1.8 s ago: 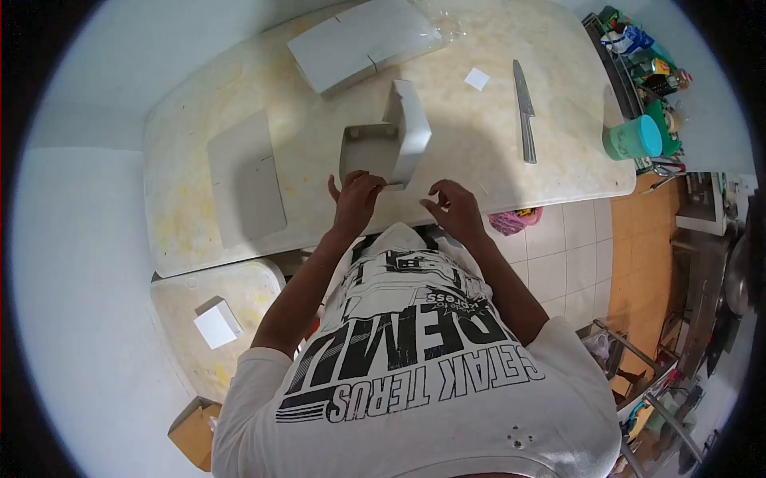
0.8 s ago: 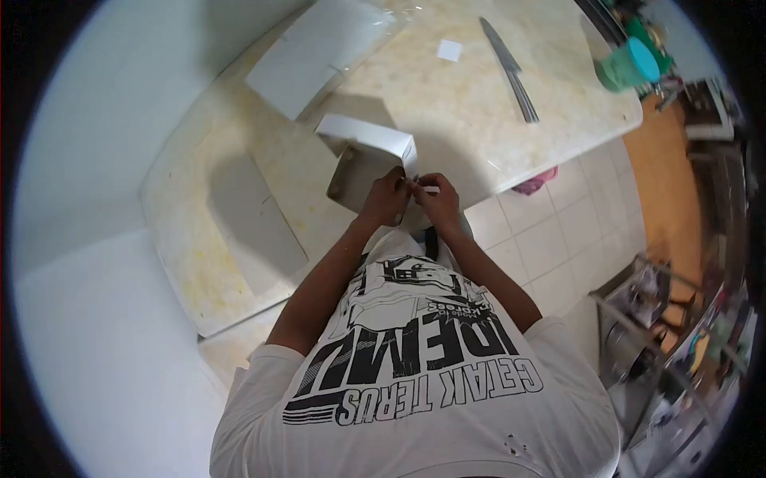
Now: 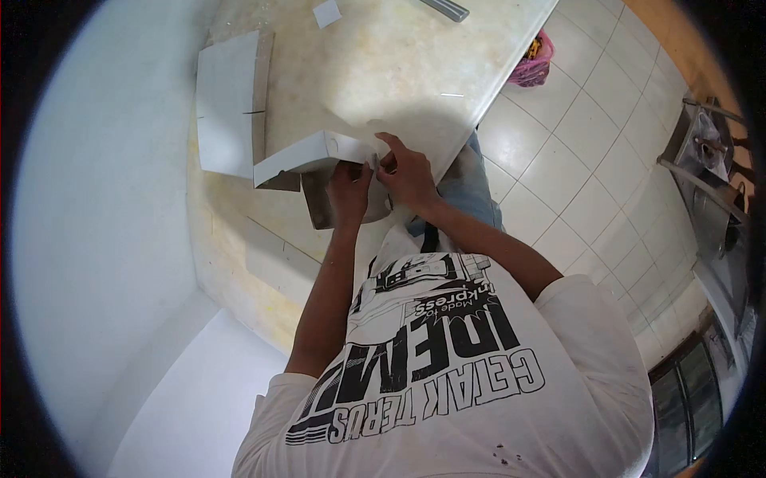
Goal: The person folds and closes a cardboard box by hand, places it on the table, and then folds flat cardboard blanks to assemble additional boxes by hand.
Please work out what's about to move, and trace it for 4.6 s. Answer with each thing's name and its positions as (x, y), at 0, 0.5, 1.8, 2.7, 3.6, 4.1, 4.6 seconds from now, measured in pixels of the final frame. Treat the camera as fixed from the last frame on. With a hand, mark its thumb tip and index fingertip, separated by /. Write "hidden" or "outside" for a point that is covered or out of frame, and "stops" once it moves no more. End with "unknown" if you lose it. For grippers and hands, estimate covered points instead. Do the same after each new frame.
white cardboard box with hinged lid: (328, 173) (329, 190) (341, 193) (337, 185) (334, 179) (336, 190) (346, 194)
left hand: (367, 167)/(360, 161) (369, 176)/(363, 171) (369, 179)/(375, 178) (379, 180)/(374, 171) (377, 170)/(375, 167) (373, 176)/(380, 170) (393, 179)/(388, 163)
right hand: (380, 171)/(380, 136) (378, 165)/(384, 129) (383, 171)/(396, 127) (388, 165)/(399, 123) (380, 154)/(388, 138) (388, 161)/(393, 159) (384, 177)/(355, 153)

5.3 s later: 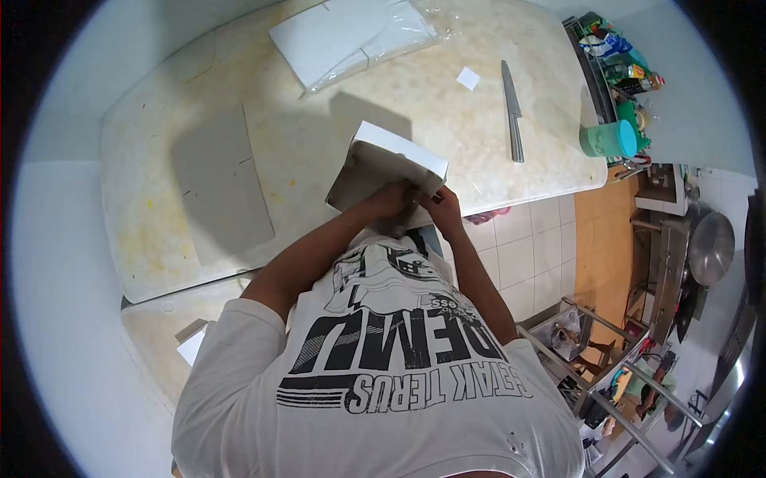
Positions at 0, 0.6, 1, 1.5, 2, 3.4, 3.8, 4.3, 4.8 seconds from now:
white cardboard box with hinged lid: (383, 173) (386, 174) (391, 184) (395, 192) (392, 190) (376, 154) (370, 146) (366, 147) (369, 135)
left hand: (416, 194)/(417, 188) (412, 195)/(417, 193) (419, 193)/(422, 192) (419, 199)/(420, 193) (422, 196)/(425, 189) (394, 198)/(392, 191) (385, 194)/(387, 185) (387, 191)/(388, 182) (389, 183)/(388, 173)
right hand: (418, 195)/(419, 185) (415, 195)/(429, 182) (421, 198)/(434, 177) (422, 202)/(434, 183) (422, 196)/(430, 188) (408, 206)/(403, 175) (391, 205)/(384, 172) (382, 186)/(407, 143) (396, 165)/(414, 119)

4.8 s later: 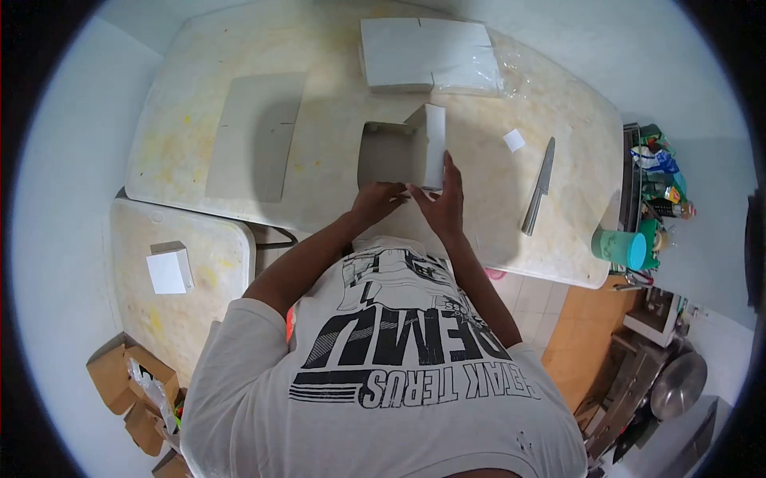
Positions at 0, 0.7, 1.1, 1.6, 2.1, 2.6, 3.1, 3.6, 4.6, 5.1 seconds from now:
white cardboard box with hinged lid: (403, 151) (415, 186) (401, 212) (406, 195) (408, 189) (410, 186) (413, 182) (418, 181) (408, 197) (412, 209)
left hand: (402, 200)/(405, 191) (388, 191)/(373, 161) (371, 195)/(376, 190) (375, 176)/(371, 176) (374, 163)/(379, 172) (406, 190)/(416, 171) (403, 191)/(412, 181) (387, 190)/(390, 180) (379, 210)/(380, 178) (375, 205)/(385, 189)
right hand: (414, 186)/(447, 153) (456, 182)/(462, 148) (420, 212)/(429, 193) (428, 178)/(435, 175) (429, 169)/(436, 179) (431, 174)/(441, 180) (430, 196)/(427, 187) (441, 197)/(434, 183) (434, 214)/(432, 202) (441, 212)/(441, 201)

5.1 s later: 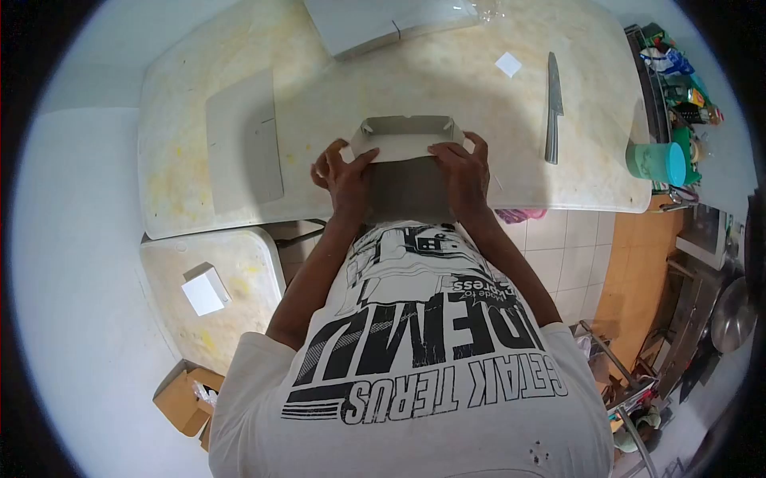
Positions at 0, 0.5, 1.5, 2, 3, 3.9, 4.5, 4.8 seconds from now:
white cardboard box with hinged lid: (407, 165) (404, 159) (400, 124) (397, 130) (396, 137) (391, 139) (398, 144) (400, 144)
left hand: (369, 172)/(373, 153) (397, 164)/(410, 155) (376, 129)/(383, 119) (384, 145)/(384, 136) (421, 158)/(423, 163) (421, 161)/(424, 161) (426, 168)/(428, 168) (428, 168)/(431, 166)
right hand: (438, 159)/(434, 148) (432, 161)/(423, 149) (446, 130)/(455, 117) (435, 144)/(440, 135) (441, 164)/(435, 152) (435, 161)/(429, 157) (432, 164)/(434, 165) (435, 173)/(432, 171)

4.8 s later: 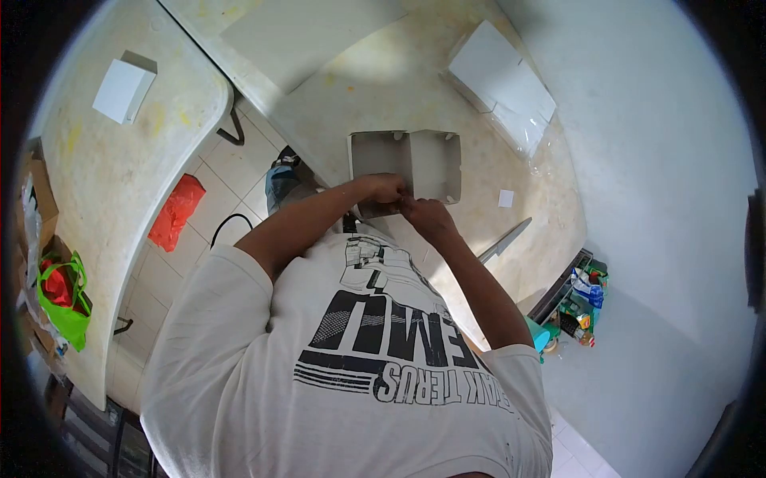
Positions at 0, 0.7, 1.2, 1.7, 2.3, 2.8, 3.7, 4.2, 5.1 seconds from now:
white cardboard box with hinged lid: (406, 168) (418, 164) (423, 170) (422, 180) (427, 181) (452, 176) (397, 177) (394, 181) (394, 171)
left hand: (402, 202)/(401, 202) (396, 207)/(399, 201) (390, 205)/(399, 204) (393, 217)/(401, 214) (388, 210)/(400, 207) (424, 210)/(436, 198) (385, 133)/(406, 129) (376, 141)/(378, 131) (395, 156)/(369, 144)
right hand: (409, 213)/(408, 209) (416, 207)/(406, 204) (404, 201)/(394, 197) (399, 203)/(391, 199) (457, 228)/(449, 224) (465, 216)/(493, 206) (425, 210)/(436, 194) (421, 208)/(424, 198) (417, 191)/(403, 196)

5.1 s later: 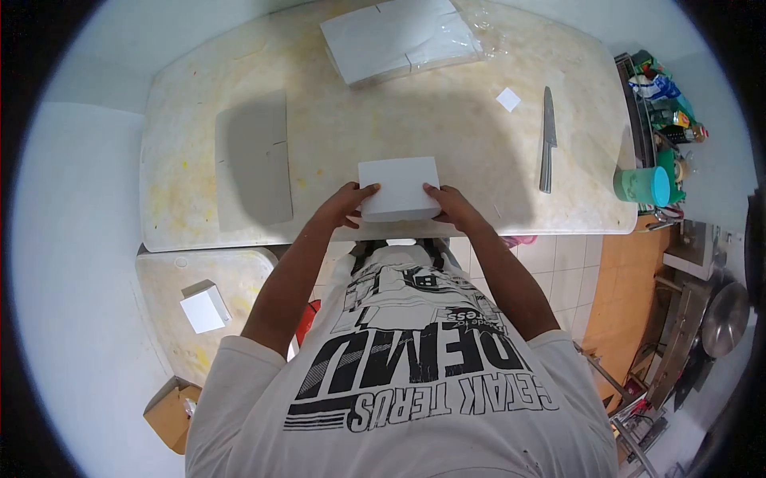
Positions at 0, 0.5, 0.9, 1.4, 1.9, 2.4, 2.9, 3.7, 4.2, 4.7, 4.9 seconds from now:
white cardboard box with hinged lid: (399, 189) (414, 158) (434, 221) (418, 190) (430, 163) (424, 171) (424, 197) (424, 191) (426, 197) (429, 200) (433, 199)
left hand: (380, 184)/(366, 191) (382, 160)/(366, 143) (401, 223)/(392, 161) (363, 181)/(360, 171) (360, 168)/(355, 160) (353, 176)/(357, 164) (350, 206)/(354, 202) (353, 205)/(357, 202) (389, 211)/(371, 187) (394, 219)/(382, 190) (395, 214)/(391, 187)
right hand: (425, 185)/(429, 192) (449, 149)/(441, 171) (475, 205)/(464, 227) (475, 202)/(479, 164) (464, 182)/(489, 164) (460, 201)/(471, 175) (463, 217)/(465, 194) (464, 217)/(459, 187) (469, 209)/(475, 180) (474, 206)/(473, 187) (477, 207)/(476, 188)

